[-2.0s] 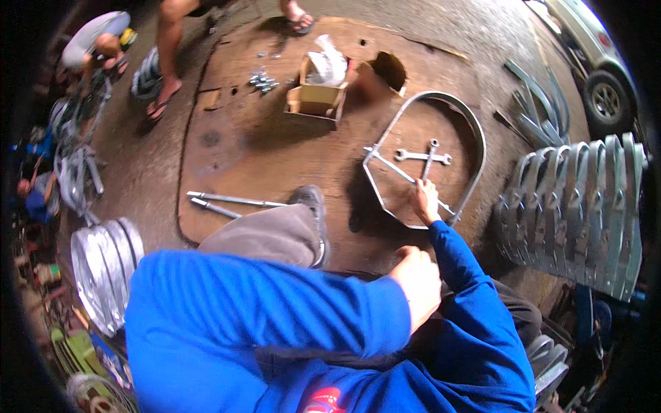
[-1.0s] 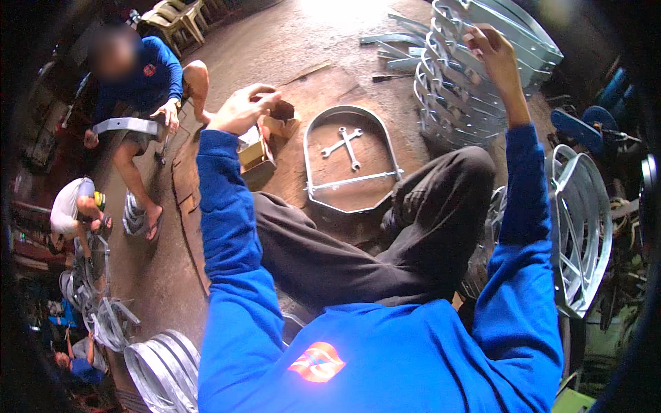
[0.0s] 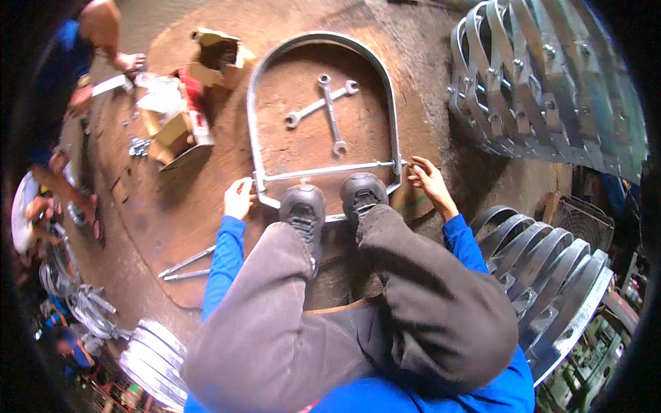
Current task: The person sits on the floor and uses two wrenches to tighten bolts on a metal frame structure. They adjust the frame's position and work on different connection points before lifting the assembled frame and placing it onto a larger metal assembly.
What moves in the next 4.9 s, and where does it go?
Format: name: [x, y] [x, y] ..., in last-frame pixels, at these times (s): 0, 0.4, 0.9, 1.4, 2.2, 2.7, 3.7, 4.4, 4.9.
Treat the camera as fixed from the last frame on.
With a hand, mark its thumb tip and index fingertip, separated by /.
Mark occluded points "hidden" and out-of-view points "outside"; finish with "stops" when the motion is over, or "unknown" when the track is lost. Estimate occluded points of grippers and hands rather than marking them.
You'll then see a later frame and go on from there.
U-shaped metal frame with cross rod: [325, 126] [324, 129] [323, 131] [324, 131] [325, 133] [324, 132] [322, 138] [320, 138] [324, 132]
left hand: [250, 182]/[251, 180] [244, 183]/[244, 177] [244, 182]/[243, 180] [250, 183]/[249, 178] [265, 186]/[250, 173] [261, 184]/[248, 173] stops
right hand: [415, 168]/[412, 161] [404, 163]/[401, 169] [403, 162]/[399, 166] [406, 162]/[403, 163] [382, 169]/[384, 160] [381, 164]/[381, 152] [372, 170]/[386, 152] [375, 174]/[389, 146] [375, 176]/[393, 150]

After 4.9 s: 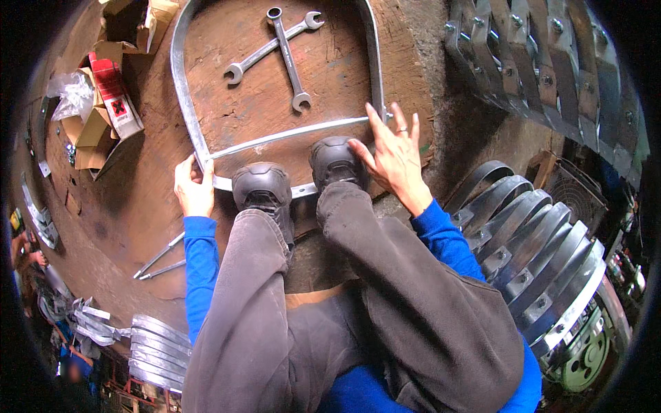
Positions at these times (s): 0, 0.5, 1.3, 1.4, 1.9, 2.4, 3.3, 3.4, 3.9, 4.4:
combination wrench with ring end: [287, 60] [287, 60] [293, 54] [304, 48] [456, 139] [419, 165] [424, 157] [433, 154] [417, 90] [428, 141]
double open-ended wrench: [273, 46] [273, 46] [277, 44] [280, 43] [291, 55] [351, 77] [386, 147] [388, 163] stops
left hand: [212, 163]/[195, 156] [212, 166]/[195, 157] [271, 56]/[262, 45] [271, 55]/[258, 45] [298, 61]/[283, 63] [362, 90]/[352, 83] [386, 132]/[385, 124] [388, 152]/[387, 141] [388, 155]/[380, 148] [385, 157]/[380, 151]
right hand: [354, 143]/[377, 107] [359, 143]/[378, 115] [291, 69]/[309, 59] [297, 66]/[313, 61] [440, 129]/[432, 125] [408, 168]/[404, 165] [411, 157]/[406, 153] [419, 148]/[410, 144] [403, 84]/[401, 79] [414, 136]/[412, 133]

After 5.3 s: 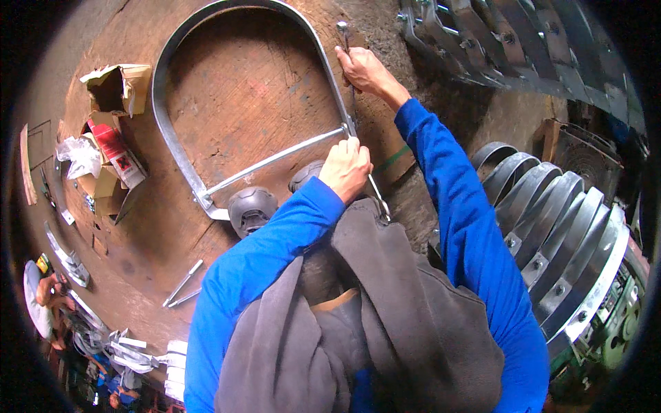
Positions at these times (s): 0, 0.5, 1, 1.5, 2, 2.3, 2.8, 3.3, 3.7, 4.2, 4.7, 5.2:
combination wrench with ring end: [348, 64] [396, 133] [382, 169] [383, 163] [370, 98] [390, 100] [457, 146] [296, 168] [226, 209] [226, 234] [208, 174] [227, 223]
double open-ended wrench: [369, 173] [365, 169] [364, 172] [363, 172] [366, 173] [359, 167] [376, 174] [134, 218] [175, 171] [177, 192] [208, 234] [206, 233]
left hand: [369, 165]/[359, 157] [365, 164]/[356, 154] [359, 163]/[355, 159] [360, 164]/[354, 156] [361, 165]/[355, 159] [363, 159]/[355, 154] [378, 177]/[375, 176] [144, 207]/[154, 217] [187, 175]/[191, 188] [186, 188]/[192, 200] [206, 220]/[207, 219] [204, 218]/[205, 219]
right hand: [342, 58]/[342, 52] [397, 123]/[386, 130] [374, 172]/[374, 166] [373, 156]/[373, 158] [354, 89]/[349, 80] [380, 88]/[375, 91] [494, 122]/[468, 134] [285, 155]/[288, 167] [214, 216]/[220, 209] [225, 255]/[230, 240] [198, 186]/[209, 186] [219, 239]/[226, 224]

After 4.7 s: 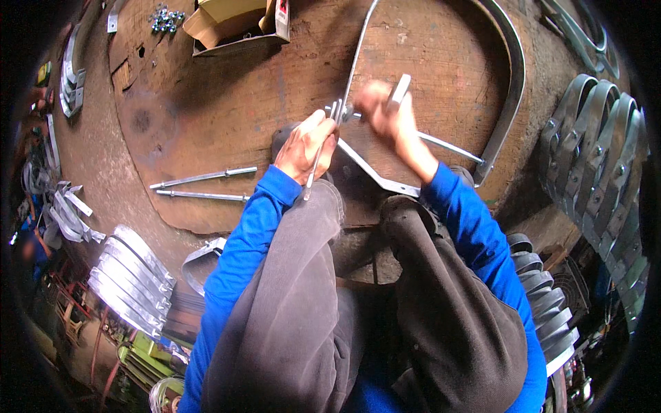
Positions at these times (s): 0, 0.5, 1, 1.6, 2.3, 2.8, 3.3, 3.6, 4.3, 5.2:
combination wrench with ring end: [378, 101] [371, 162] [352, 169] [376, 163] [353, 172] [387, 85] [385, 75] [387, 76] [390, 78] [392, 81]
double open-ended wrench: [321, 151] [321, 148] [320, 147] [321, 149] [323, 150] [324, 153] [291, 66] [336, 51] [321, 121] [333, 53]
left hand: [333, 136]/[333, 136] [334, 134]/[332, 135] [331, 133]/[331, 134] [333, 133]/[333, 134] [336, 135]/[334, 135] [334, 139]/[333, 137] [319, 72]/[318, 90] [345, 66]/[338, 78] [336, 110]/[332, 116] [356, 52]/[340, 71]
right hand: [358, 101]/[363, 109] [349, 169]/[366, 161] [338, 174]/[352, 163] [354, 166]/[368, 160] [339, 191]/[351, 177] [370, 72]/[366, 100] [388, 47]/[380, 91] [388, 47]/[381, 87] [394, 50]/[386, 89] [399, 52]/[390, 91]

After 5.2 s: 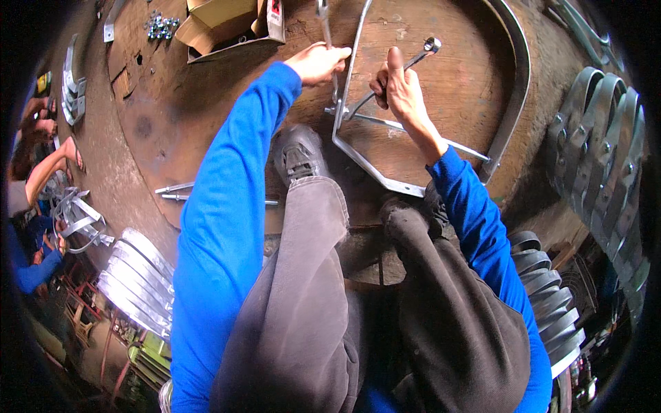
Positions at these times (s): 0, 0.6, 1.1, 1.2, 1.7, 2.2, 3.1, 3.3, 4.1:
combination wrench with ring end: [391, 78] [391, 77] [388, 77] [391, 77] [392, 78] [392, 77] [393, 79] [394, 78] [378, 61]
double open-ended wrench: [329, 52] [327, 53] [321, 158] [330, 164] [307, 82] [318, 60] [334, 55] [331, 54] [332, 162]
left hand: [354, 49]/[338, 70] [349, 51]/[333, 69] [338, 137]/[330, 139] [345, 155]/[335, 154] [342, 86]/[324, 103] [338, 56]/[326, 71] [357, 54]/[336, 71] [349, 55]/[335, 75] [347, 151]/[338, 151]
right hand: [397, 48]/[390, 89] [395, 47]/[388, 88] [391, 47]/[385, 87] [392, 49]/[388, 88] [396, 49]/[389, 90] [395, 48]/[388, 87] [398, 49]/[389, 89] [398, 50]/[389, 89] [373, 38]/[373, 65]

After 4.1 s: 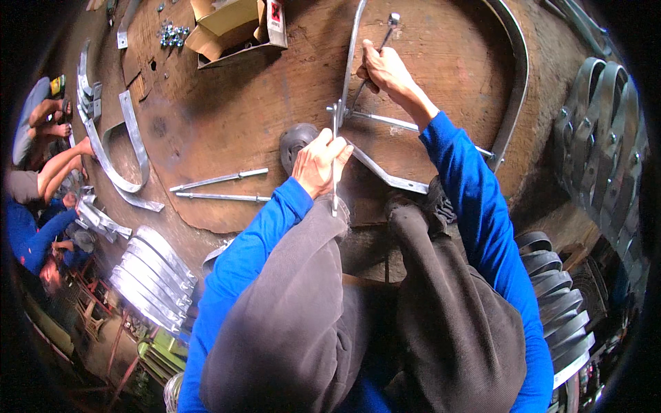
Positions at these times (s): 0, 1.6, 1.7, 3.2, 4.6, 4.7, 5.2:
combination wrench with ring end: [375, 62] [365, 62] [371, 65] [362, 126] [547, 185] [544, 186] [531, 194]
double open-ended wrench: [335, 160] [327, 163] [321, 163] [324, 101] [466, 83] [490, 101] [493, 110]
left hand: [348, 149]/[340, 150] [340, 149]/[330, 150] [338, 149]/[327, 151] [341, 89]/[340, 97] [486, 91]/[476, 106] [506, 110]/[491, 123] [502, 114]/[486, 122]
right hand: [368, 40]/[371, 66] [360, 53]/[362, 68] [362, 56]/[363, 70] [351, 102]/[353, 96] [583, 208]/[555, 192] [575, 208]/[550, 193] [546, 223]/[524, 201]

